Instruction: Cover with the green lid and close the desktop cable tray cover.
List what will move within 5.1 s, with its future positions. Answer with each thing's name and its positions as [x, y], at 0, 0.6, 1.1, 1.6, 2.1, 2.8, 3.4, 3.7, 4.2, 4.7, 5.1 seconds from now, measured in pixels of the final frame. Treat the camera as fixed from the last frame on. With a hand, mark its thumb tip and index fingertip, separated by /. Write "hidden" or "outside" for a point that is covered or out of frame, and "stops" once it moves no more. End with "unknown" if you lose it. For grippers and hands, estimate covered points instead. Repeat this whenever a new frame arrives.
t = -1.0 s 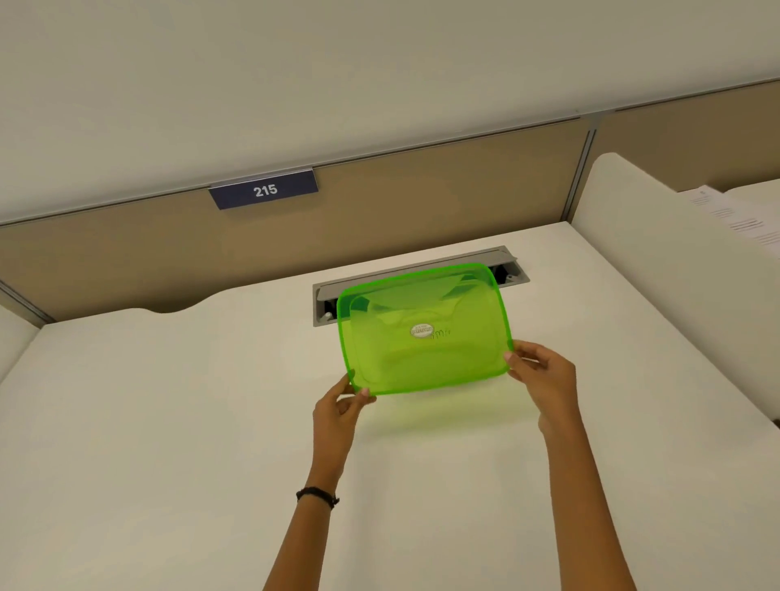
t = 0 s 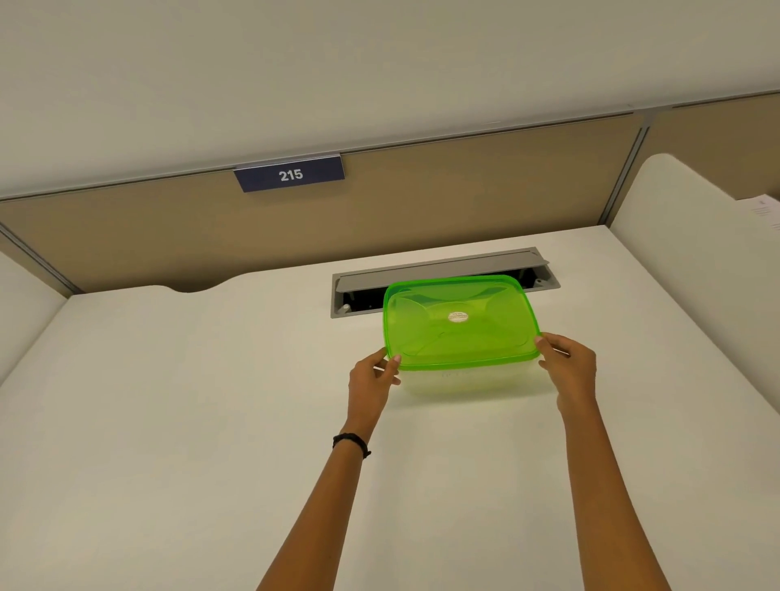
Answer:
green plastic lid: [461, 322] [460, 326] [460, 330] [460, 339] stops
left hand: [398, 354]/[398, 353] [399, 357]/[392, 346] [400, 362]/[388, 354] [398, 373]/[391, 367] [398, 373]/[389, 366] [388, 321]/[385, 315] [385, 305]/[386, 310] [384, 302]/[384, 307] [385, 303]/[385, 308] [382, 303]/[388, 313] [381, 303]/[383, 315]
right hand: [535, 337]/[538, 334] [538, 345]/[538, 342] [537, 348]/[535, 349] [538, 357]/[536, 356] [520, 321]/[528, 309] [517, 321]/[526, 310] [524, 305]/[525, 311] [522, 305]/[523, 313] [522, 304]/[522, 315] [524, 305]/[523, 315] [529, 305]/[529, 318]

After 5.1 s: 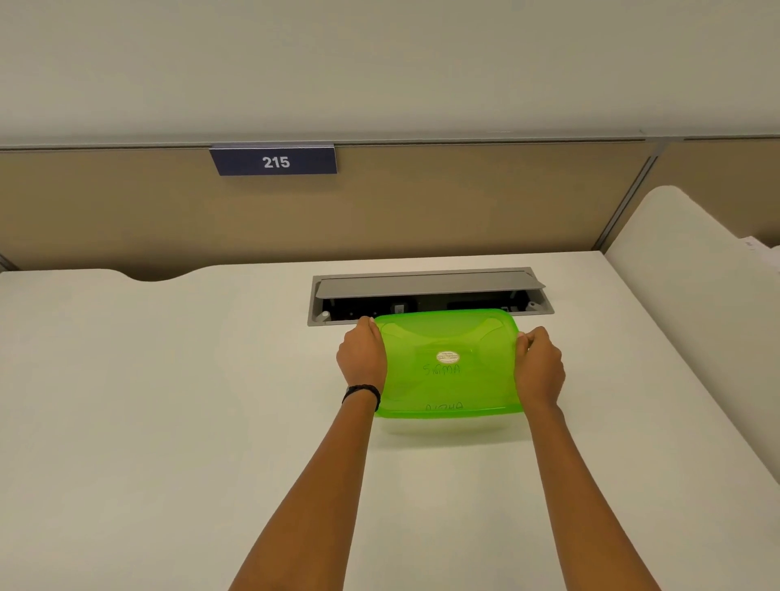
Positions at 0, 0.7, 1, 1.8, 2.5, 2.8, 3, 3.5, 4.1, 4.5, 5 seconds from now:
left hand: [367, 318]/[368, 330] [367, 319]/[366, 330] [367, 319]/[366, 331] [368, 319]/[368, 330] [368, 319]/[367, 328] [367, 318]/[367, 328] [367, 319]/[367, 329] [367, 319]/[366, 328] [366, 321]/[365, 326] [368, 330]/[367, 329] [368, 371]/[359, 351]
right hand: [527, 334]/[526, 348] [507, 304]/[509, 331] [507, 304]/[513, 334] [506, 304]/[510, 331] [503, 280]/[507, 307] [500, 282]/[508, 306] [499, 286]/[507, 307] [504, 289]/[506, 312] [541, 351]/[534, 374] [546, 359]/[537, 384] [546, 361]/[537, 381]

